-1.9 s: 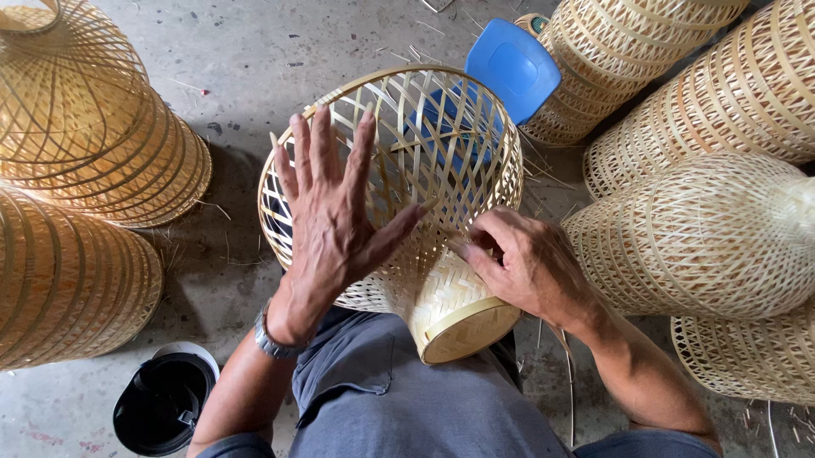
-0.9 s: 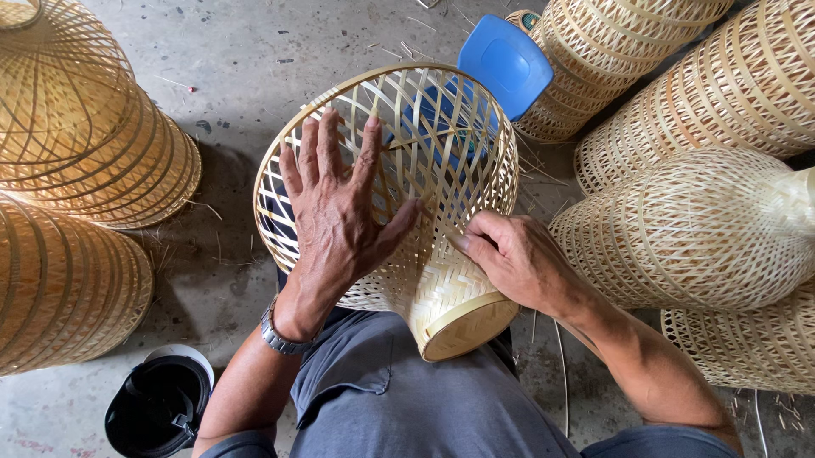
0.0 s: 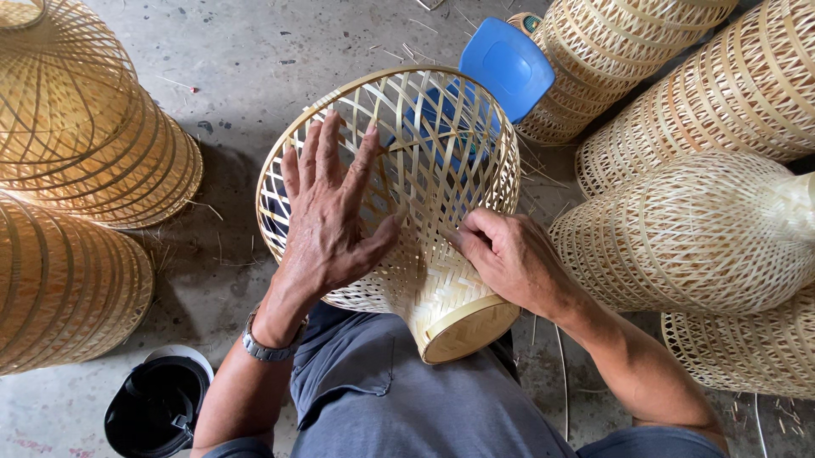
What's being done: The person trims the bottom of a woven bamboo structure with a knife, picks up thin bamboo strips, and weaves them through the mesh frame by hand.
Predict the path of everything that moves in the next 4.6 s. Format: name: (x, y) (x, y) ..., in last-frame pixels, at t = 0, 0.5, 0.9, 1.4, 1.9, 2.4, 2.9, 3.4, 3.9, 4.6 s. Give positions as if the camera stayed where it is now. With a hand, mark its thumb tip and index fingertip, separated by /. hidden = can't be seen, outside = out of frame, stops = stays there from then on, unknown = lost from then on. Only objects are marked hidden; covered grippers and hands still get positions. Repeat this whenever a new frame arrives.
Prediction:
thin bamboo strip: (469, 243) (488, 270) (487, 271) (470, 252) (467, 249) (484, 276) (489, 274) stops
left hand: (401, 217)/(374, 130) (408, 224)/(372, 123) (428, 230)/(380, 138) (435, 234)/(388, 149) (431, 234)/(392, 164) (428, 233)/(393, 170) (422, 226)/(392, 176) stops
right hand: (455, 236)/(468, 240) (463, 247)/(478, 255) (463, 247)/(469, 250) (451, 242)/(463, 253) (449, 237)/(462, 248) (453, 243)/(465, 256) (444, 247)/(418, 221) (435, 236)/(415, 213) (452, 242)/(418, 214) (453, 234)/(428, 220)

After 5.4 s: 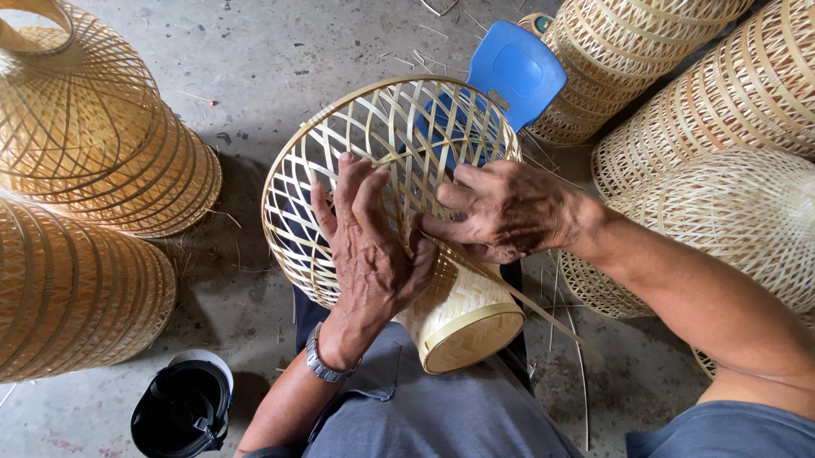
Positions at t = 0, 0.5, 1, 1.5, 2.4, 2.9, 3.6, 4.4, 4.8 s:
left hand: (422, 232)/(378, 172) (423, 233)/(380, 176) (418, 230)/(377, 176) (414, 224)/(382, 176) (401, 249)/(391, 211) (402, 252)/(403, 217) (407, 252)/(394, 229) (417, 265)/(413, 234) (423, 267)/(413, 234)
right hand: (461, 253)/(426, 225) (443, 236)/(421, 209) (436, 231)/(413, 211) (436, 231)/(427, 211) (455, 249)/(407, 216) (446, 247)/(415, 224) (439, 239)/(421, 224) (451, 232)/(417, 224) (437, 212)/(413, 212)

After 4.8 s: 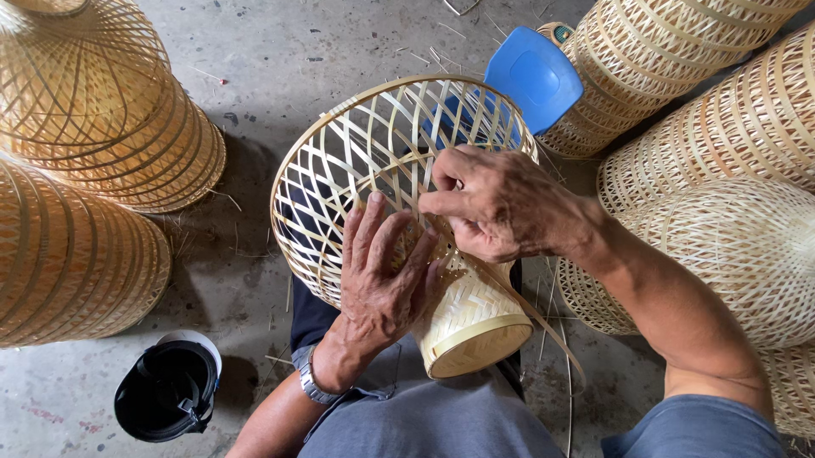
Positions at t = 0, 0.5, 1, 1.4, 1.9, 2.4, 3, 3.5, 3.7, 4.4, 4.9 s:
thin bamboo strip: (497, 279) (496, 280) (499, 282) (498, 282) (494, 272) (493, 260) (489, 253) (489, 254) (489, 253) (491, 249) (490, 256)
left hand: (442, 264)/(436, 230) (436, 265)/(436, 232) (434, 264)/(422, 217) (433, 260)/(423, 213) (427, 245)/(419, 206) (418, 186)/(374, 82) (415, 187)/(374, 89) (419, 208)/(375, 92) (422, 211)/(376, 94) (424, 198)/(396, 94) (423, 184)/(395, 92)
right hand: (460, 210)/(437, 208) (453, 214)/(434, 211) (457, 219)/(443, 216) (477, 278)/(496, 267) (485, 265)/(496, 265) (486, 256)/(491, 256) (483, 245)/(490, 252) (481, 253)/(495, 267) (481, 252)/(498, 271) (482, 246)/(498, 264) (476, 248)/(491, 260)

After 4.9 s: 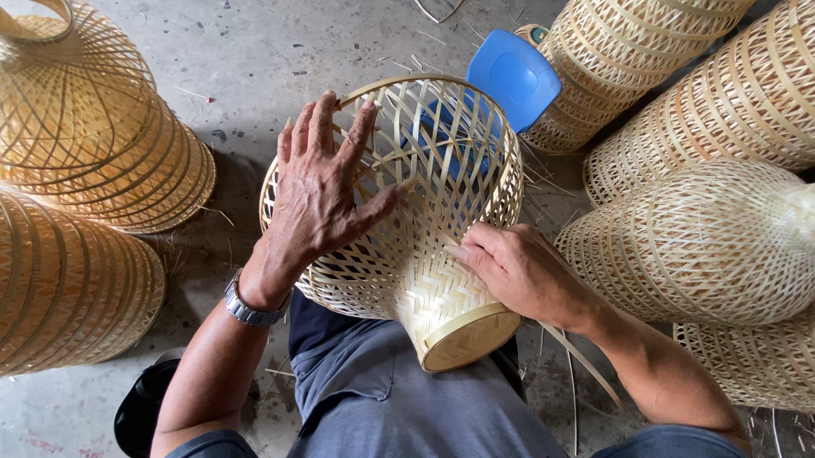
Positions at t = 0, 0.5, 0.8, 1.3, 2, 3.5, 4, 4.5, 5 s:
thin bamboo strip: (474, 256) (479, 260) (479, 263) (477, 260) (476, 255) (468, 249) (463, 242) (462, 239) (459, 237)
left hand: (403, 189)/(368, 100) (403, 190)/(366, 101) (403, 191)/(368, 100) (374, 182)/(350, 107) (380, 206)/(350, 110) (354, 162)/(338, 109) (335, 148)/(327, 100) (360, 162)/(326, 107) (361, 158)/(327, 104)
right hand: (459, 249)/(476, 260) (456, 250)/(469, 257) (460, 256)/(469, 265) (462, 263)/(466, 264) (462, 255)/(469, 260) (455, 250)/(468, 258) (451, 242)/(464, 249) (448, 238)/(461, 246) (448, 237)/(464, 235)

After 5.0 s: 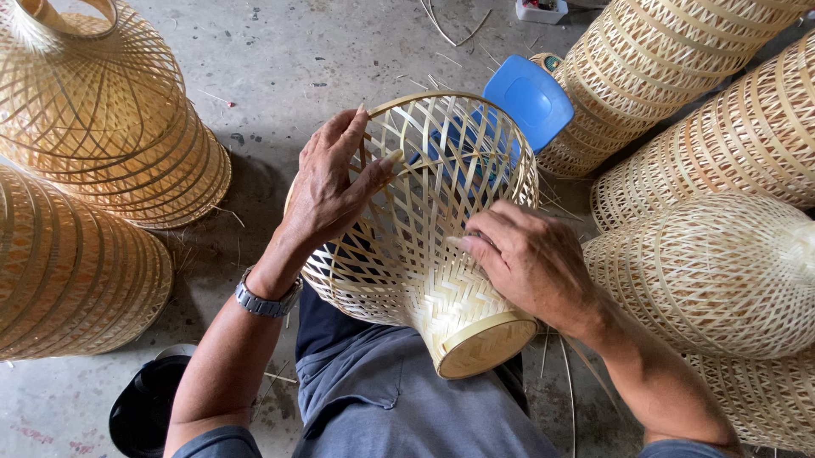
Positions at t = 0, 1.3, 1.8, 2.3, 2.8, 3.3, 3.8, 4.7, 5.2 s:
thin bamboo strip: (476, 246) (477, 251) (483, 258) (485, 252) (479, 243) (479, 237) (445, 224) stops
left hand: (390, 163)/(360, 111) (389, 162)/(363, 110) (391, 166)/(364, 112) (389, 167)/(364, 111) (383, 164)/(365, 111) (376, 153)/(363, 107) (373, 183)/(362, 111) (418, 211)/(347, 104) (416, 215)/(347, 101)
right hand: (466, 245)/(481, 244) (433, 201)/(441, 196) (474, 260)/(489, 254) (480, 249)/(488, 258) (467, 242)/(481, 253) (463, 233)/(478, 231) (401, 194)/(399, 178) (385, 166)/(397, 160) (377, 171)/(397, 169)

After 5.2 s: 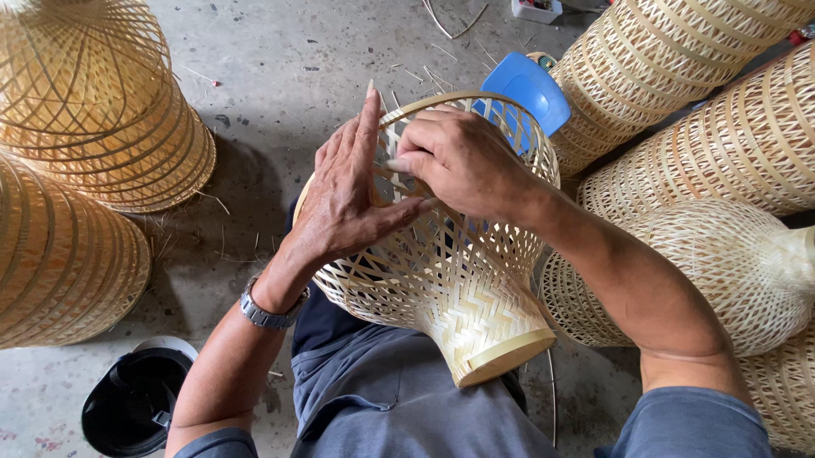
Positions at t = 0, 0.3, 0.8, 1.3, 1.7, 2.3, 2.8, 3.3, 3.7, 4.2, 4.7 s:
thin bamboo strip: (458, 221) (458, 219) (450, 217) (454, 219) (454, 218) (457, 222) (469, 225) (476, 231) stops
left hand: (428, 211)/(365, 88) (427, 209)/(353, 85) (414, 207)/(362, 87) (418, 201)/(366, 100) (415, 197)/(372, 100) (380, 170)/(386, 104) (412, 183)/(391, 106) (419, 181)/(395, 111) (421, 185)/(394, 111) (420, 182)/(396, 111) (378, 121)/(391, 97)
right hand: (392, 163)/(412, 162) (383, 143)/(395, 143) (409, 177)/(399, 159) (389, 154)/(410, 152) (387, 139)/(404, 138) (409, 161)/(403, 142) (426, 159)/(417, 147) (437, 164)/(428, 156) (437, 171)/(431, 172) (434, 175)/(439, 179) (435, 180)/(420, 167)

